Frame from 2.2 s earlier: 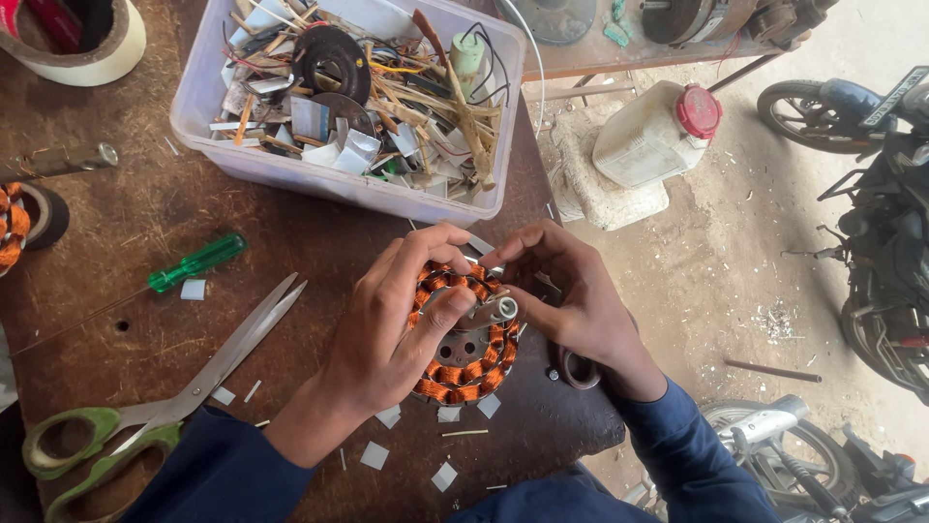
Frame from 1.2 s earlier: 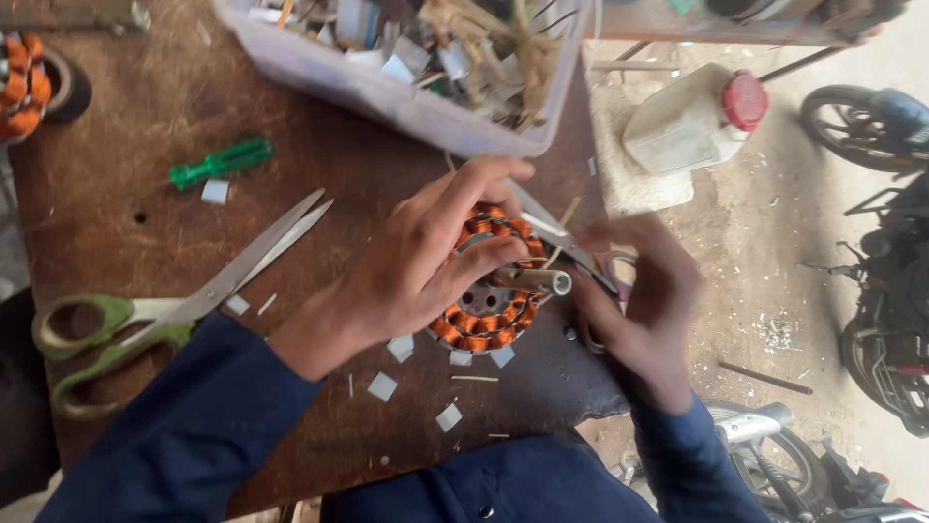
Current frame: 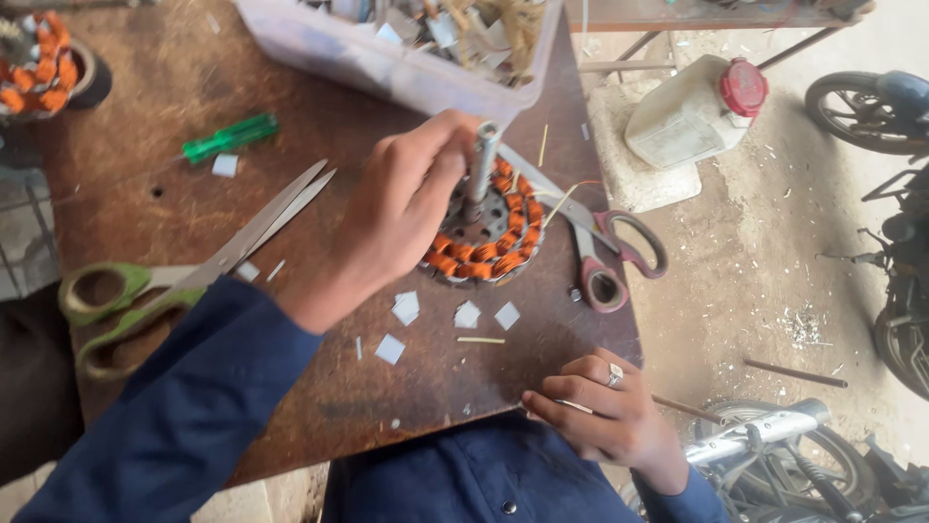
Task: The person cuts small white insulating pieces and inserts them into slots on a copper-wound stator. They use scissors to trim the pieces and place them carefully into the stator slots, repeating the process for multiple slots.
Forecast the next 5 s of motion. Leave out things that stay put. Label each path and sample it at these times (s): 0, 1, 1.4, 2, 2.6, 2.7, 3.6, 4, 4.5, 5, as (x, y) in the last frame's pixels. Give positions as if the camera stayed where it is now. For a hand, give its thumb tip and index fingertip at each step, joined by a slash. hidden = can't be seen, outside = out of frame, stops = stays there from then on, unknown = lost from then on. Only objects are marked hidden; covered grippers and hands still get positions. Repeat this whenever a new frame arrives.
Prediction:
copper-wound stator with metal shaft: (479, 221) (552, 213) stops
small white insulating piece: (488, 339) (560, 264) (595, 229) (598, 220) (616, 226) (603, 228) (633, 214) (564, 162) (555, 163) (574, 174)
left hand: (463, 133)/(488, 148) (568, 196)/(560, 153) (532, 178)/(530, 172) (562, 189)/(554, 174) (552, 184)/(551, 179) (555, 189)/(555, 180) (559, 187)/(573, 158) (544, 146)/(572, 84) (567, 140)/(600, 54) (600, 138)/(634, 62)
right hand: (544, 432)/(529, 395) (557, 272)/(566, 257) (586, 244)/(605, 227) (599, 227)/(618, 207) (613, 227)/(631, 212) (607, 235)/(623, 220) (644, 214)/(656, 208) (581, 175)/(566, 147) (558, 180)/(563, 160) (577, 178)/(572, 161)

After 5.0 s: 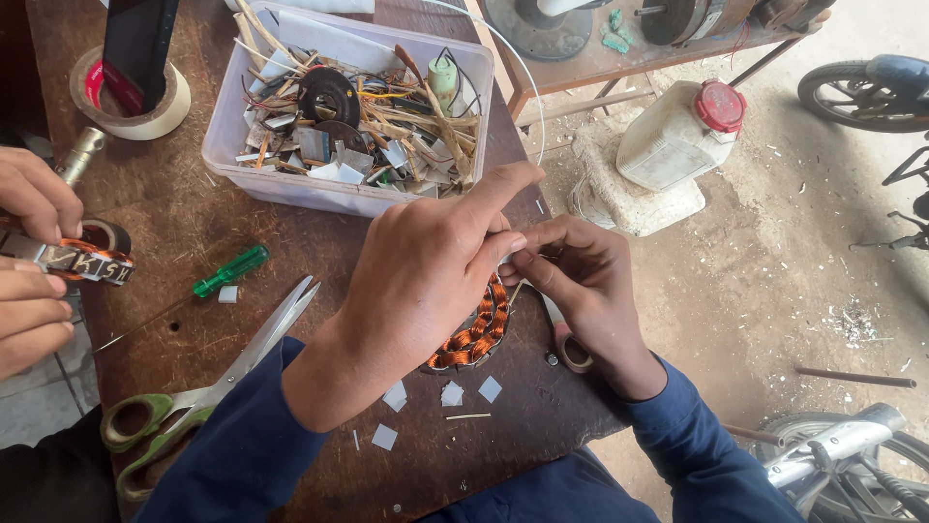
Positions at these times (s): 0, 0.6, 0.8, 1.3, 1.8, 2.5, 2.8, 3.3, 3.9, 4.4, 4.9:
small white insulating piece: (507, 267) (509, 266) (511, 268) (521, 274) (524, 275) (528, 276) (526, 272) (532, 273) hidden hidden hidden
left hand: (522, 235)/(533, 170) (527, 237)/(536, 178) (531, 241)/(541, 178) (544, 240)/(556, 191) (569, 249)/(570, 197) (522, 274)/(512, 263) (520, 278)/(517, 262) (535, 272)/(525, 261) (621, 285)/(618, 265) (598, 255)/(590, 257) (588, 244)/(581, 247)
right hand: (522, 259)/(515, 245) (523, 265)/(519, 254) (526, 267)/(526, 254) (530, 279)/(522, 241) (532, 279)/(562, 251) (532, 280)/(543, 266) (534, 280)/(541, 266) (539, 274)/(602, 246) (581, 297)/(646, 279) (552, 280)/(595, 267) (520, 297)/(546, 261)

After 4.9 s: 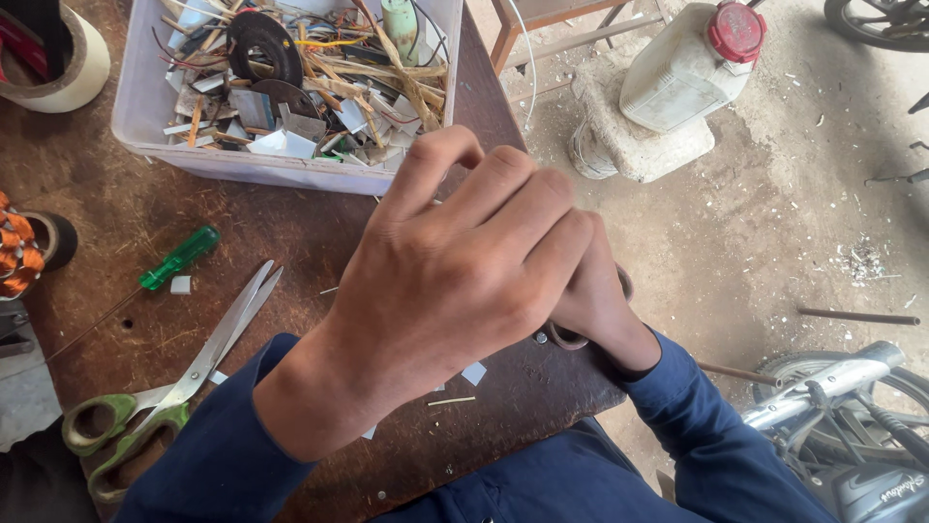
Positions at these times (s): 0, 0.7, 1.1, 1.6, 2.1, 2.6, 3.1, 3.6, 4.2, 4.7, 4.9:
copper-wound stator with metal shaft: (441, 321) (441, 321) (417, 278) (430, 284) (439, 282) (438, 280) (438, 282) (439, 284) (439, 282) (436, 281) (430, 282)
left hand: (560, 214)/(550, 219) (501, 253)/(464, 199) (441, 263)/(427, 228) (476, 313)/(456, 280) (482, 327)/(461, 288) (484, 326)/(462, 287) (487, 328)/(463, 289) (492, 327)/(468, 291) (490, 324)/(465, 285) (480, 308)/(461, 280) (475, 301)/(458, 280)
right hand: (501, 263)/(527, 224) (505, 258)/(487, 247) (501, 268)/(489, 257) (510, 277)/(499, 265) (519, 282)/(509, 273) (522, 279)/(518, 268) (518, 282)/(511, 269) (516, 281)/(547, 288) (508, 286)/(534, 292) (521, 277)/(518, 280) (522, 274)/(529, 258)

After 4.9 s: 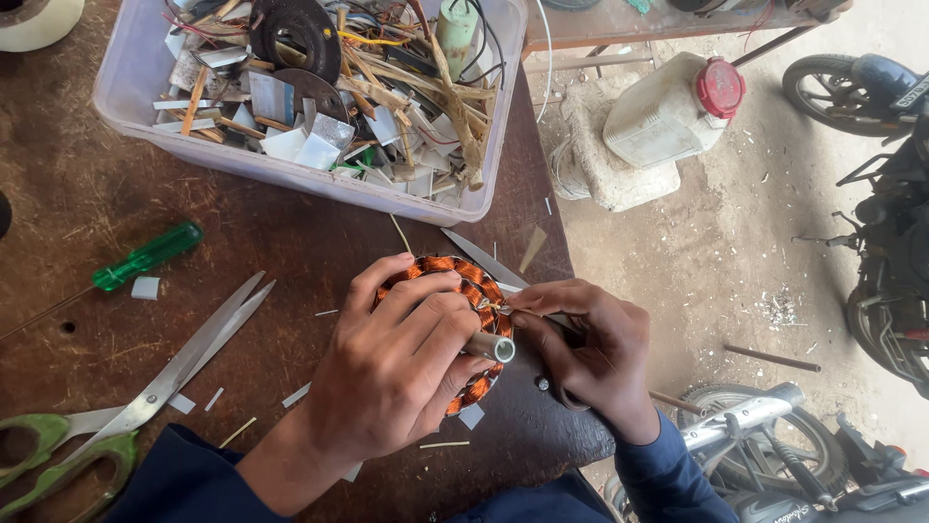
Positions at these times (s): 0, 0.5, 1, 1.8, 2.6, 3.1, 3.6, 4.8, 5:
copper-wound stator with metal shaft: (447, 331) (442, 330) (445, 330) (448, 333) (444, 341) (445, 330) (481, 362) stops
small white insulating piece: (472, 415) (472, 415) (472, 415) (472, 415) (472, 415) (473, 415) (535, 481) (560, 427) (559, 421)
left hand: (492, 357)/(473, 329) (489, 349)/(469, 327) (478, 351)/(460, 336) (486, 359)/(467, 333) (476, 337)/(457, 313) (453, 291)/(447, 282) (529, 372)/(527, 359) (527, 185)/(478, 185) (539, 229)/(510, 175)
right hand: (528, 321)/(540, 308) (527, 313)/(566, 322) (531, 314)/(548, 289) (516, 308)/(547, 268) (497, 443)/(495, 418) (504, 475)/(488, 413) (549, 495)/(544, 475) (554, 426)/(567, 418) (553, 422)/(567, 414)

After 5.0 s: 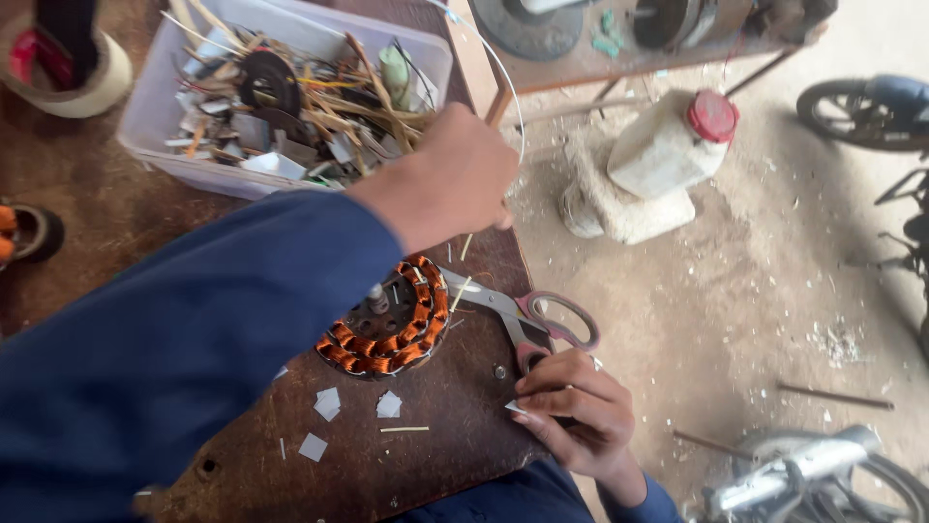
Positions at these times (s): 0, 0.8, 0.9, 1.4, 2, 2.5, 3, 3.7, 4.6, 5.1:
small white insulating piece: (515, 407) (517, 401) (531, 412) (459, 370) (439, 283) (440, 288) (435, 301) hidden (452, 306) (449, 307)
left hand: (500, 233)/(470, 185) (426, 208)/(407, 205) (382, 221)/(355, 221) (337, 298)/(328, 292) (419, 309)/(424, 263) (422, 305)/(422, 291) (423, 288)/(419, 275) (441, 296)/(440, 288) (440, 320)/(432, 266) (437, 316)/(403, 292)
right hand: (515, 413)/(527, 403) (519, 408)/(533, 401) (538, 423)/(548, 415) (471, 372)/(467, 366) (459, 305)/(443, 280) (453, 304)/(453, 285) (450, 311)/(433, 298) (445, 321)/(441, 308) (467, 315)/(470, 303) (466, 314)/(465, 298)

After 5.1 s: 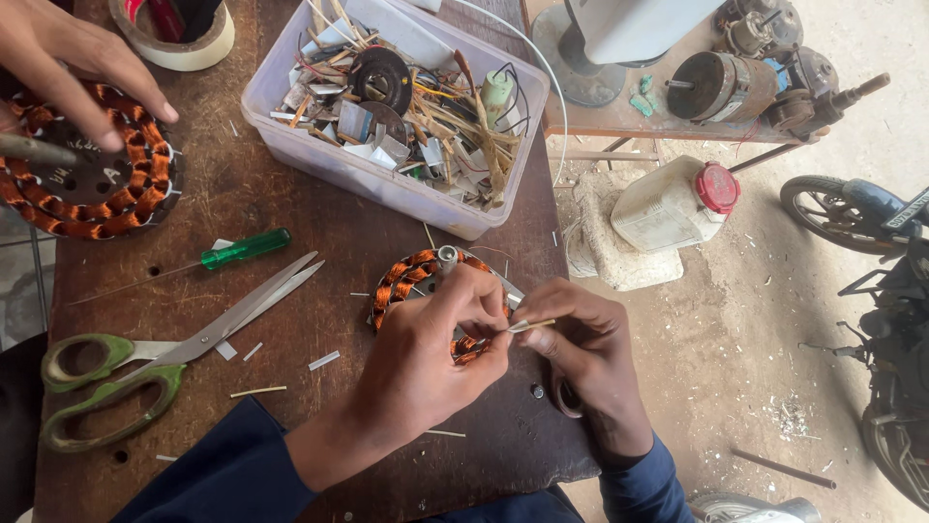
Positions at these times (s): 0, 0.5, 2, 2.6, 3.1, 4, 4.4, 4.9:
copper-wound stator with metal shaft: (433, 302) (433, 302) (433, 302) (433, 302) (433, 302) (433, 302) (433, 302) (460, 332)
small white insulating piece: (517, 327) (519, 331) (513, 331) (523, 335) hidden hidden (504, 349) hidden
left hand: (509, 334)/(489, 306) (516, 347)/(503, 269) (513, 336)/(493, 293) (526, 343)/(515, 308) (569, 305)/(578, 289) (530, 296)/(524, 297) (514, 357)/(526, 341) (455, 283)/(463, 246)
right hand: (523, 336)/(523, 321) (533, 322)/(568, 299) (526, 330)/(579, 318) (538, 328)/(602, 302) (536, 322)/(576, 296) (509, 329)/(521, 324) (511, 341)/(525, 337) (516, 349)/(521, 341)

